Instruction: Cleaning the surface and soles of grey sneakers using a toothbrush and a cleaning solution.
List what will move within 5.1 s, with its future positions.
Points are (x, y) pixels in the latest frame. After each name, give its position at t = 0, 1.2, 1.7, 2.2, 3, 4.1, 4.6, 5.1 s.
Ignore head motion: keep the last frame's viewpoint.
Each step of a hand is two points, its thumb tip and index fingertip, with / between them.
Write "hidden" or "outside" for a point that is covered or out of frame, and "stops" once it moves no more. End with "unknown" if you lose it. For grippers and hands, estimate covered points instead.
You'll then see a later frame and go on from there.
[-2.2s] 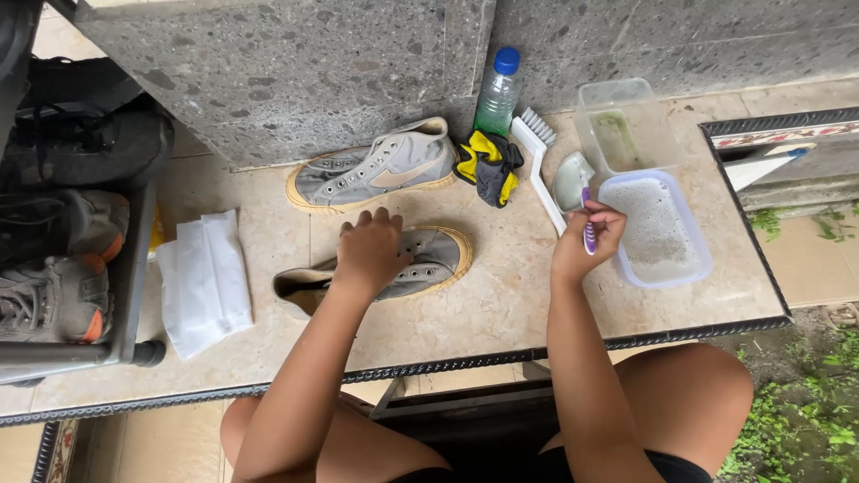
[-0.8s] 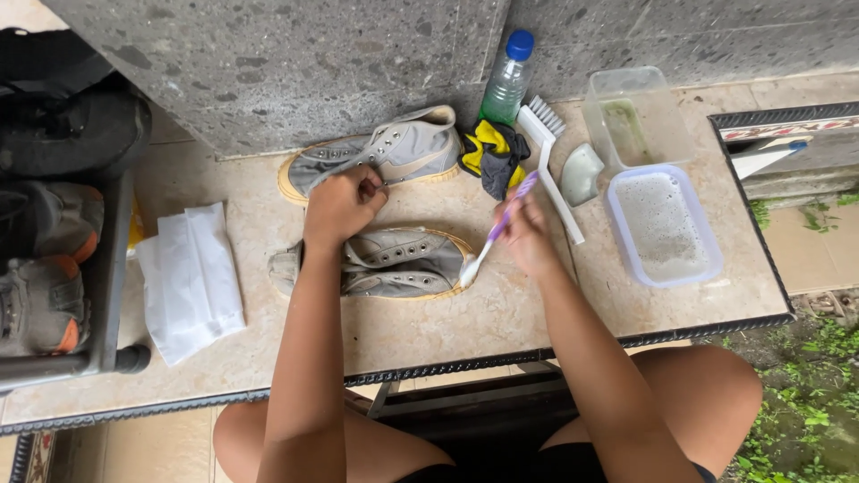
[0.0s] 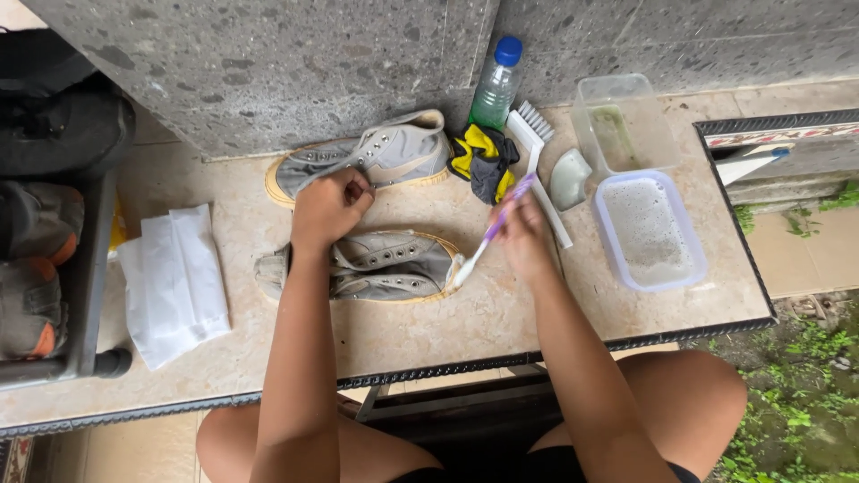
purple and white toothbrush: (494, 229) (500, 225) (485, 237) (475, 252) (497, 240) (500, 221) (495, 250) (499, 253)
right hand: (510, 200)/(508, 198) (519, 198)/(514, 195) (504, 211)/(499, 208) (492, 229)/(489, 225) (514, 215)/(512, 213) (508, 218)/(525, 223) (505, 254)/(514, 253) (513, 258)/(523, 257)

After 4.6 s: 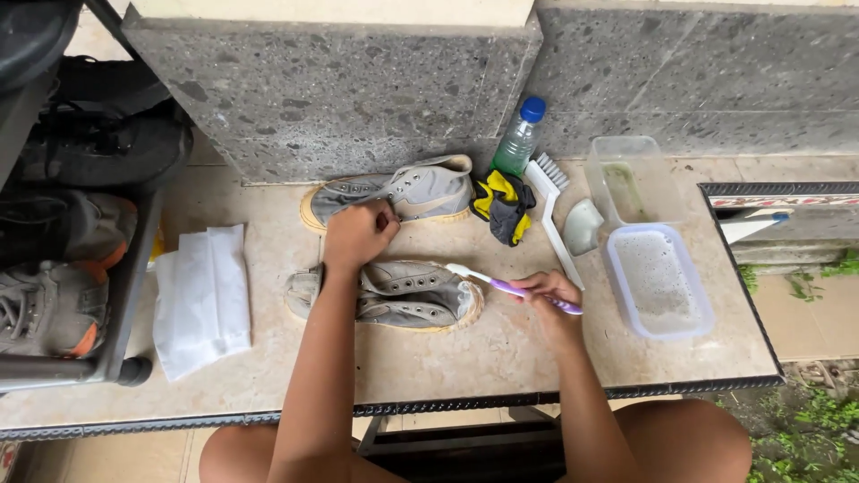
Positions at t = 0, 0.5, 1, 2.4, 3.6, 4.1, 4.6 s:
purple and white toothbrush: (513, 288) (516, 292) (526, 309) (502, 288) (459, 248) (443, 268) (456, 276)
right hand: (523, 293)/(531, 293) (529, 298)/(538, 298) (540, 315)/(550, 320) (510, 289)/(518, 296) (445, 244)/(457, 244) (425, 266)/(435, 268) (441, 274)/(452, 277)

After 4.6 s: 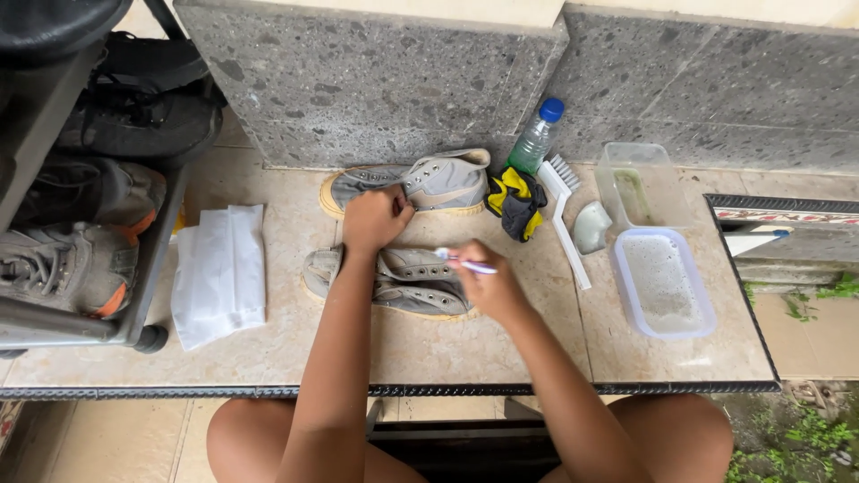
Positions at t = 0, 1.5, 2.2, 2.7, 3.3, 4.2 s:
purple and white toothbrush: (466, 263) (478, 254) (503, 257) (493, 271) (502, 254) (600, 258)
grey canvas sneaker with yellow sole: (396, 282) (396, 282) (396, 282) (396, 282) (396, 282) (407, 265)
left hand: (408, 209)/(398, 212) (409, 208)/(398, 210) (409, 208)/(398, 210) (409, 205)/(397, 208) (414, 208)/(398, 209) (427, 301)/(411, 264)
right hand: (451, 259)/(462, 263) (478, 261)/(480, 239) (493, 256)/(496, 256) (477, 257)/(481, 268) (484, 241)/(494, 244) (605, 246)/(601, 259)

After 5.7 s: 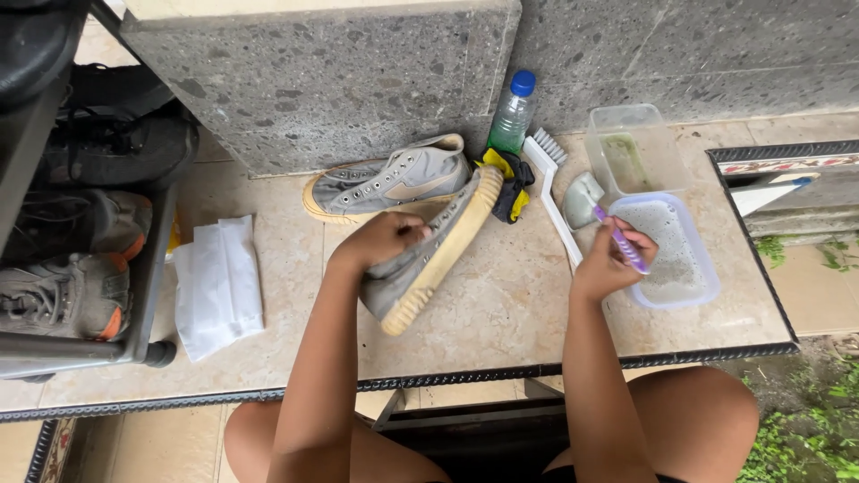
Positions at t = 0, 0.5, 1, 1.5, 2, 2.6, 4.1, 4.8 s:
purple and white toothbrush: (613, 229) (520, 217) (486, 226) (513, 221) (510, 227) (479, 263) (495, 251) (496, 269)
grey canvas sneaker with yellow sole: (429, 251) (423, 264) (427, 271) (423, 271) (427, 271) (422, 268) stops
left hand: (426, 231)/(432, 235) (433, 252)/(442, 229) (427, 265)/(450, 227) (423, 269)/(449, 231) (421, 265)/(444, 228) (416, 262)/(439, 226) stops
right hand: (611, 219)/(630, 235) (539, 200)/(551, 188) (495, 208)/(512, 194) (531, 203)/(545, 196) (526, 213)/(542, 210) (495, 244)/(514, 243) (517, 239)/(532, 241) (505, 264)/(525, 265)

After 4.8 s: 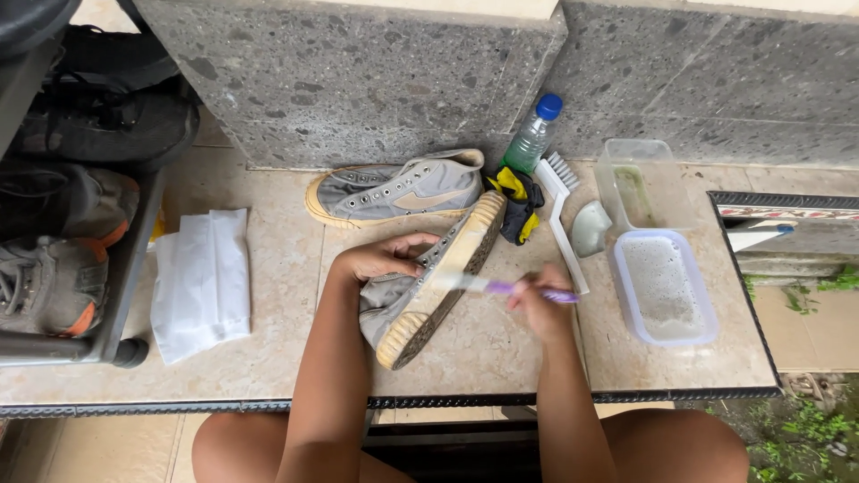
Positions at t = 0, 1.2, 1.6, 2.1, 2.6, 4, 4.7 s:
purple and white toothbrush: (503, 288) (528, 279) (689, 293) (718, 306) (732, 312) (670, 272) (507, 262)
right hand: (514, 284)/(534, 287) (558, 264)/(555, 277) (717, 286)/(690, 291) (762, 303)/(723, 307) (810, 326)/(746, 318) (704, 277)/(693, 280) (530, 252)/(529, 254)

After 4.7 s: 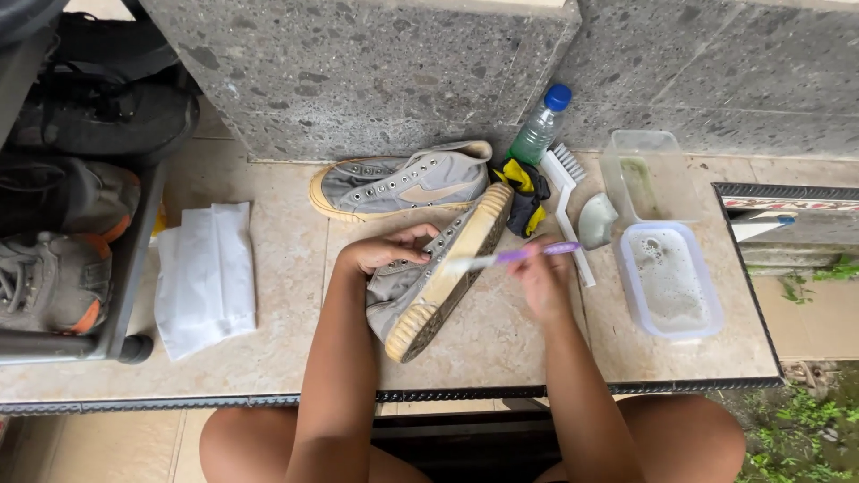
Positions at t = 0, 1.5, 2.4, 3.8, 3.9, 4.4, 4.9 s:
purple and white toothbrush: (513, 256) (502, 260) (503, 270) (529, 248) (501, 275) (519, 255) (537, 239)
right hand: (536, 246)/(535, 248) (528, 253)/(513, 255) (525, 255)/(512, 259) (546, 250)/(547, 253) (523, 265)/(516, 271) (551, 251)/(536, 249) (569, 232)/(550, 234)

